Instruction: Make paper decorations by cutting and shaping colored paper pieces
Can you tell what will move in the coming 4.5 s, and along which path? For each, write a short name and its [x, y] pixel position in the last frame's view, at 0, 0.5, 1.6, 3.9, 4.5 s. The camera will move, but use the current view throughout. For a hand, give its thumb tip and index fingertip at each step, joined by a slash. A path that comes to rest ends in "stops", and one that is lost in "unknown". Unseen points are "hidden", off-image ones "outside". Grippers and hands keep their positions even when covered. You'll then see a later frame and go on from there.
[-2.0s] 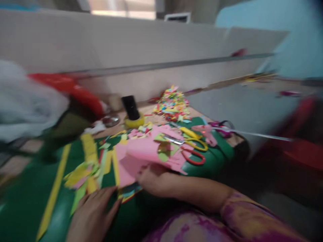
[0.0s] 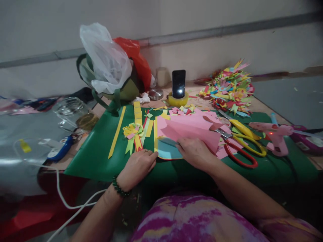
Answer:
red paper sheet: hidden hidden [171, 150] [171, 128] [194, 145]
stack of pink and colored paper sheets: [188, 133] [187, 133] [190, 132] [171, 132] [171, 132]
left hand: [154, 158]/[155, 159] [158, 144]/[161, 143] [170, 143]/[164, 141] [198, 141]/[201, 128] [173, 172]/[182, 162]
right hand: [177, 145]/[179, 147] [170, 149]/[172, 150] [172, 141]/[176, 150] [228, 150]/[256, 137] [181, 164]/[181, 166]

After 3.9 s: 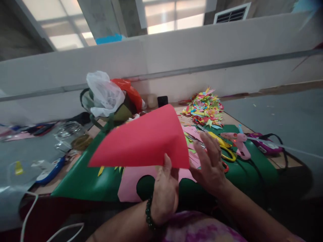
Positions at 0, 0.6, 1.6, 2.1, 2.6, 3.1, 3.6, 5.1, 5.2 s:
red paper sheet: [146, 140] [175, 155] [162, 155] [162, 157] [162, 156] [163, 154] [164, 156] stops
left hand: [163, 147]/[170, 139] [155, 180]/[163, 170] [143, 173]/[139, 181] [144, 175]/[137, 183] [142, 176]/[142, 181] [141, 174]/[144, 176] [143, 175]/[142, 181] [139, 175]/[136, 174] [139, 175]/[135, 172]
right hand: [190, 154]/[191, 140] [165, 175]/[165, 177] [192, 162]/[192, 166] [193, 164]/[189, 158] [191, 164]/[193, 170] [196, 167]/[192, 169] [195, 167]/[194, 173] [192, 168]/[195, 173] [192, 168]/[195, 173]

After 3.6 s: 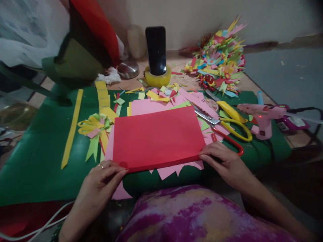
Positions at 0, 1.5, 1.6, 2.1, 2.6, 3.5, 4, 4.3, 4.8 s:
left hand: [128, 170]/[128, 175] [123, 167]/[119, 163] [122, 167]/[117, 161] [121, 165]/[116, 158] unknown
right hand: [201, 155]/[199, 160] [197, 156]/[199, 159] [198, 156]/[199, 159] [199, 153]/[199, 155] [207, 150]/[199, 137] [188, 172]/[169, 164] [192, 175]/[183, 167] [210, 172]/[194, 163] [230, 166]/[211, 160]

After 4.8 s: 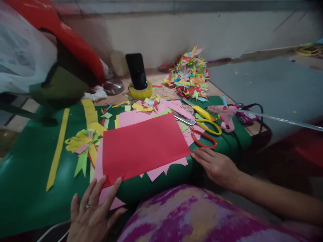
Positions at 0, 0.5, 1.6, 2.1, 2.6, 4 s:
red paper sheet: [144, 147] [149, 146] [149, 141] stops
yellow and black utility knife: [200, 112] [200, 112] [200, 112] [198, 108] [190, 105] [210, 152]
left hand: [118, 202]/[119, 182] [153, 205]/[143, 171] [152, 178]/[152, 155] [167, 170]/[170, 147] [171, 172]/[169, 149] [178, 175]/[176, 151]
right hand: [206, 158]/[193, 156] [163, 176]/[160, 164] [202, 158]/[197, 151] [201, 120]/[198, 120] [192, 114]/[195, 110] [219, 158]/[215, 151]

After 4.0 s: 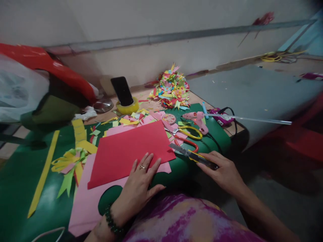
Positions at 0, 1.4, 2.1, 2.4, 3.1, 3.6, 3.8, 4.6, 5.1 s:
red paper sheet: [131, 151] [131, 151] [133, 151] [132, 152] [131, 151] [132, 152] [132, 151] [138, 153] [137, 154]
yellow and black utility knife: [194, 157] [190, 163] [190, 163] [188, 162] [184, 166] [182, 166] [181, 167] [185, 165] [178, 168]
right hand: [199, 161]/[197, 155] [201, 169]/[194, 161] [199, 167]/[192, 161] [197, 166]/[190, 159] [194, 170]/[188, 162] [190, 170]/[185, 163] [189, 170]/[184, 163] [193, 169]/[188, 162] [187, 172]/[182, 165]

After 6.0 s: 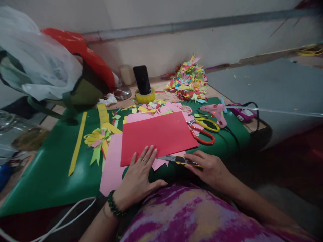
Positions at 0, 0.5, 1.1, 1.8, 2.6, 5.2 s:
red paper sheet: [157, 137] [158, 137] [163, 137] [164, 137] [164, 137] [160, 138]
yellow and black utility knife: [180, 160] [180, 160] [177, 161] [172, 162] [163, 165] [175, 110]
left hand: [165, 182]/[159, 149] [155, 183]/[148, 151] [165, 180]/[155, 151] unknown
right hand: [188, 162]/[184, 156] [187, 162]/[184, 156] [185, 163]/[181, 157] [178, 164]/[174, 158] [169, 166]/[165, 162] [180, 127]/[184, 123]

